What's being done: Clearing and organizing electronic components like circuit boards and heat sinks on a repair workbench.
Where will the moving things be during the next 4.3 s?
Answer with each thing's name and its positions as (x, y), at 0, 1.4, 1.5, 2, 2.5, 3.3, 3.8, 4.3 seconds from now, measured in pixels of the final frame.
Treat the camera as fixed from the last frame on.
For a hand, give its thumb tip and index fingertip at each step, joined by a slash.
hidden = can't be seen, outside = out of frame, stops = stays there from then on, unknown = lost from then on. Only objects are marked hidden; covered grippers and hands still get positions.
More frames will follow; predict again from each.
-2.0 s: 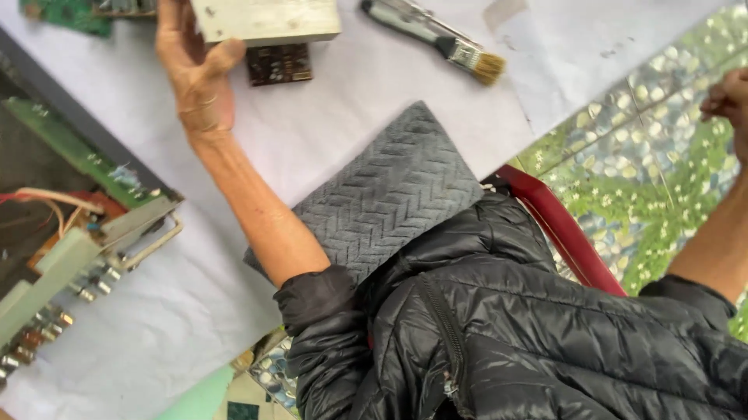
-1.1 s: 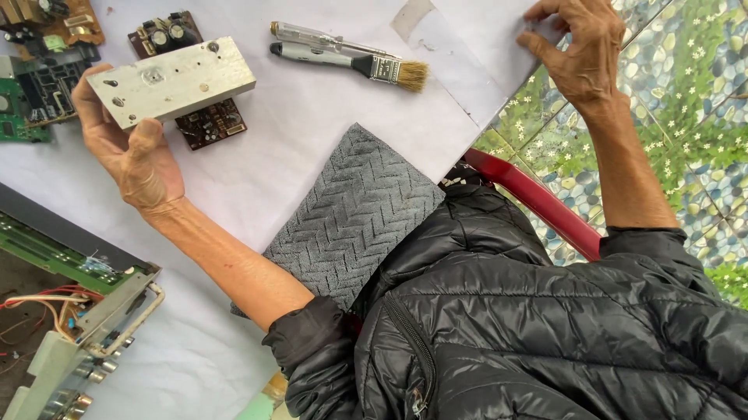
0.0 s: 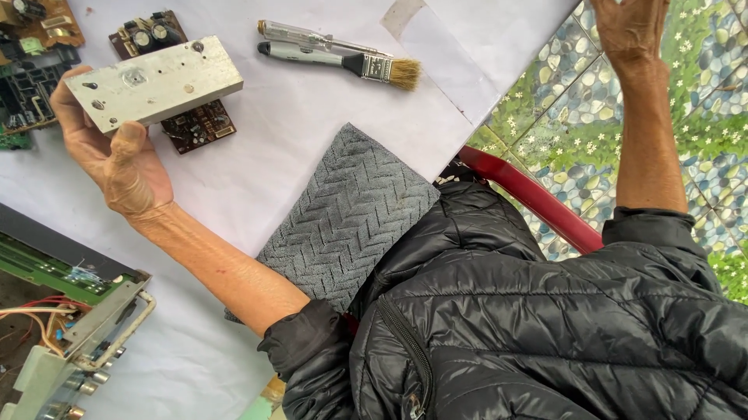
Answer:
silver aluminum heat sink: (154, 84) (162, 99) (162, 97) (159, 94) (160, 100) (166, 101) hidden hidden
left hand: (136, 125)/(88, 80) (152, 142)/(86, 90) (152, 139)/(85, 89) (151, 131)/(92, 92) stops
right hand: (622, 8)/outside (219, 78)/(199, 75) (214, 88)/(202, 82) (214, 98)/(204, 86) (216, 102)/(206, 93) (220, 101)/(213, 87) (269, 208)/(269, 203) (277, 202)/(284, 198)

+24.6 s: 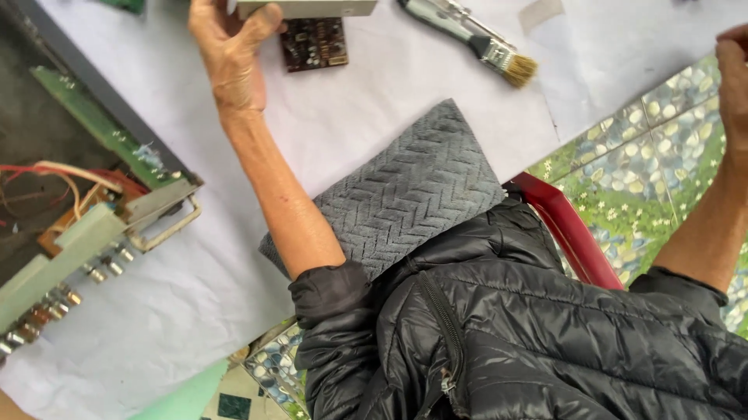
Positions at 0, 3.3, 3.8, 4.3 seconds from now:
silver aluminum heat sink: (310, 7) outside outside outside
left hand: (280, 5)/outside (237, 37)/outside (244, 35)/outside (255, 32)/outside

